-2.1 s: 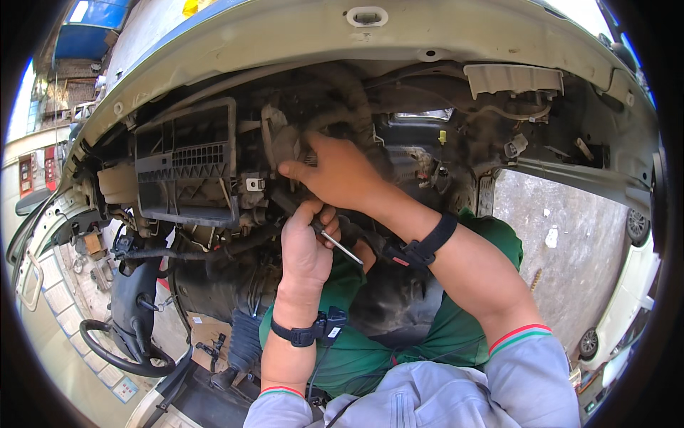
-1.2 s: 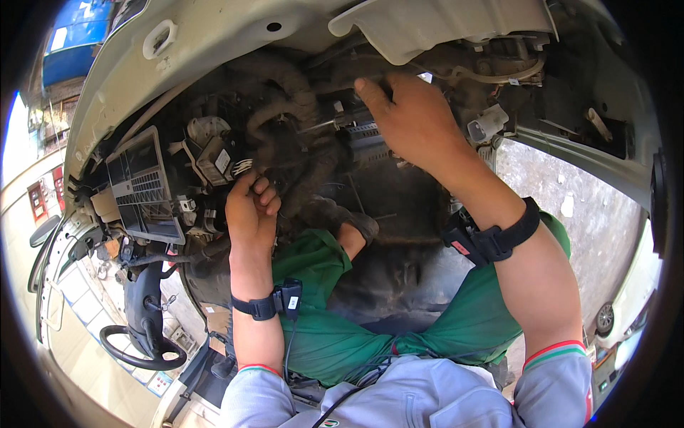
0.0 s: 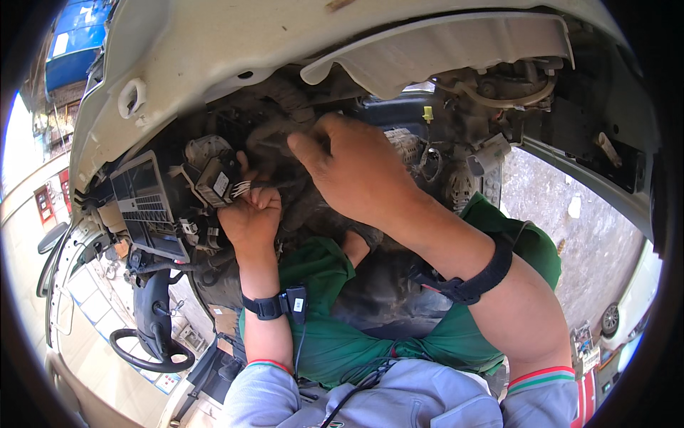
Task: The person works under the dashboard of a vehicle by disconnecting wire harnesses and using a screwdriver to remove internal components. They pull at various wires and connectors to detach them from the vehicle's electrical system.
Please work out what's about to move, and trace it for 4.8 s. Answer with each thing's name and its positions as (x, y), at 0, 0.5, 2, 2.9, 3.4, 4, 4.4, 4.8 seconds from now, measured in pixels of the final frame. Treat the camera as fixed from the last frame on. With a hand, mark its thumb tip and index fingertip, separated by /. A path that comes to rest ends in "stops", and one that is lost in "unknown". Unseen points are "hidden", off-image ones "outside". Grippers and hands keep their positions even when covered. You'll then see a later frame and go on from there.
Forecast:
black-handled screwdriver: (284, 152) (272, 152) (259, 156) (258, 157) (262, 154) (265, 142) (284, 129) (288, 134)
left hand: (225, 179)/(239, 157) (229, 190)/(237, 164) (233, 196)/(235, 168) (234, 195)/(233, 169) (259, 208)/(264, 202) (264, 128)/(287, 134) (281, 116)/(300, 127) (291, 120)/(300, 137)
right hand: (298, 144)/(321, 141) (290, 149)/(311, 150) (281, 144)/(294, 148) (284, 145)/(297, 149) (275, 147)/(295, 166) (294, 141)/(302, 136) (316, 139)/(324, 121) (317, 141)/(329, 144)

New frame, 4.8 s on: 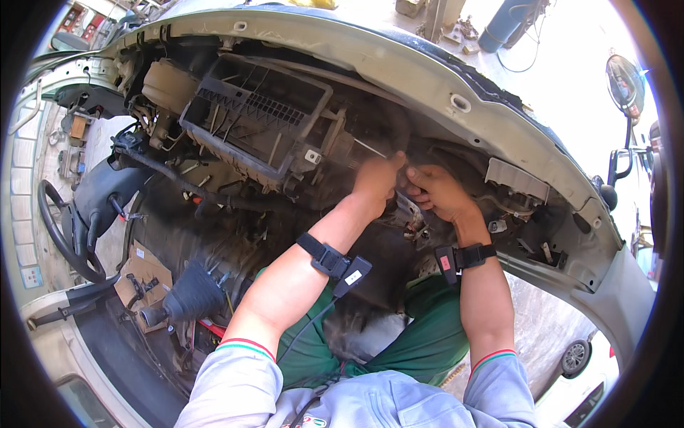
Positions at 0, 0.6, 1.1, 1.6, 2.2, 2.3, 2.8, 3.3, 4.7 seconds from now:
right hand: (407, 176)/(402, 183) (411, 167)/(408, 184) (417, 163)/(407, 179) (421, 160)/(415, 171) (416, 167)/(411, 179) (413, 168)/(409, 180) (416, 165)/(410, 174) (416, 165)/(414, 165) (412, 165)/(407, 169)

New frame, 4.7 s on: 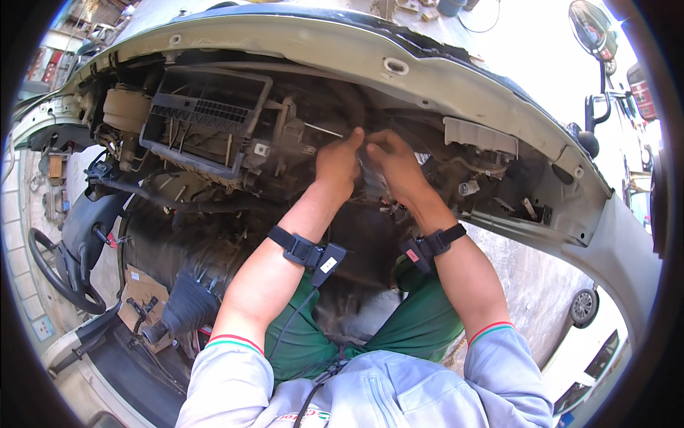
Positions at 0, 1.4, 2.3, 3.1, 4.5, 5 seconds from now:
left hand: (359, 129)/(354, 143) (357, 131)/(347, 144) (354, 128)/(348, 142) (354, 129)/(348, 143) (352, 146)/(350, 140) (357, 167)/(356, 160)
right hand: (371, 140)/(367, 144) (370, 136)/(368, 142) (369, 134)/(368, 146) (369, 137)/(364, 141) (310, 122)/(312, 127) (308, 122)/(312, 124)

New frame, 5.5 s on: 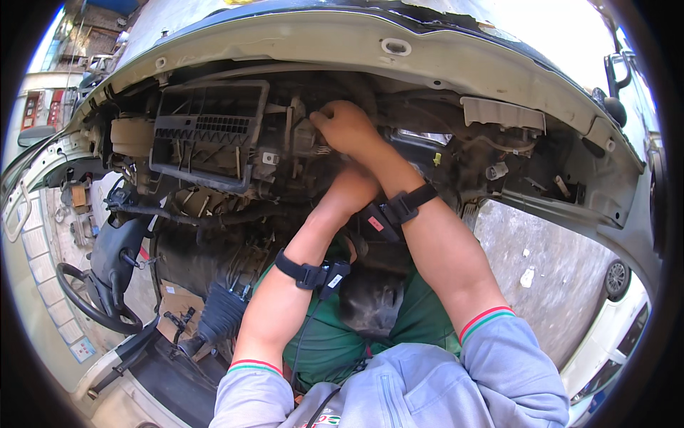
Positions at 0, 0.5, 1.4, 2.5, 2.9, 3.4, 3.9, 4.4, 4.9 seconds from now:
black-handled screwdriver: hidden (336, 179) (332, 157) (335, 157) (334, 157) (332, 157) (331, 159) (332, 164) (325, 172)
left hand: (380, 179)/(379, 174) (343, 184)/(342, 194) (344, 148)/(346, 163) (345, 147)/(340, 162) (344, 146)/(340, 161) (344, 148)/(339, 163) (343, 149)/(336, 166) (345, 155)/(342, 158) (338, 162)/(338, 161)
right hand: (317, 117)/(322, 121) (324, 114)/(325, 125) (325, 114)/(322, 123) (326, 113)/(324, 119) (325, 113)/(324, 120) (327, 109)/(324, 113) (325, 115)/(321, 107) (328, 116)/(324, 111) (340, 96)/(330, 108)

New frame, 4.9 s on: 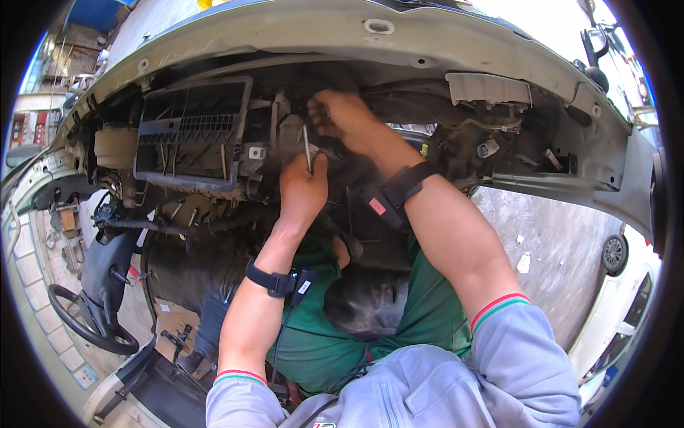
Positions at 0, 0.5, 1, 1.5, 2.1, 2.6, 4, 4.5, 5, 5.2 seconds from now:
black-handled screwdriver: (310, 169) (312, 184) (318, 201) (312, 198) (302, 180) (329, 183) (334, 191) (317, 204) (311, 210) (310, 210)
black plastic actuator box: (291, 134) (290, 127) (290, 130) (295, 128) (337, 141) (376, 158) (357, 156) (337, 180) (327, 185) (326, 185)
left hand: (322, 157)/(322, 157) (323, 167)/(325, 170) (325, 203)/(316, 211) (317, 202)/(311, 213) (320, 171)/(326, 177) (356, 158)/(354, 157) (353, 160)/(347, 175) (328, 185)/(325, 202) (318, 191)/(317, 207) (319, 190)/(316, 208)
right hand: (319, 90)/(310, 104) (267, 145)/(288, 131) (272, 145)/(295, 131) (282, 133)/(299, 126) (346, 133)/(329, 123) (403, 156)/(351, 131) (369, 143)/(339, 136) (298, 138)/(317, 126) (276, 145)/(305, 136) (288, 137)/(299, 138)

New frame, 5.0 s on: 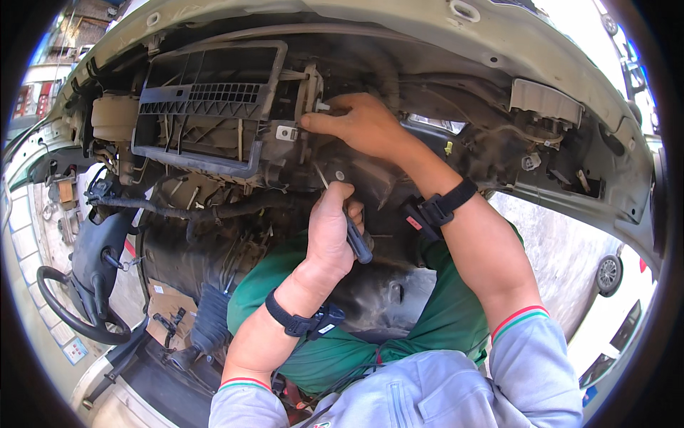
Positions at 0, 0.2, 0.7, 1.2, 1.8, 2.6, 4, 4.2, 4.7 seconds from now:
black-handled screwdriver: (337, 204) (336, 204) (334, 201) (336, 203) (334, 203) (322, 201) (350, 186) stops
black plastic actuator box: (361, 179) (361, 178) (359, 178) (355, 183) (353, 180) (344, 176) (374, 167) (371, 165) (377, 169)
small silver screw: hidden hidden hidden hidden hidden hidden (397, 103) (384, 92) (359, 84)
left hand: (347, 183)/(344, 201) (348, 183)/(343, 202) (345, 182)/(341, 201) (344, 184)/(340, 204) (342, 184)/(340, 200) (327, 180)/(331, 192) (357, 170)/(365, 176) (353, 169)/(361, 175) (361, 175)/(357, 184)
right hand: (305, 126)/(333, 119) (319, 118)/(327, 120) (334, 114)/(336, 113) (310, 141)/(327, 79) (314, 144)/(327, 74) (330, 117)/(325, 100) (400, 109)/(389, 104) (395, 97)/(381, 94) (371, 93)/(365, 90)

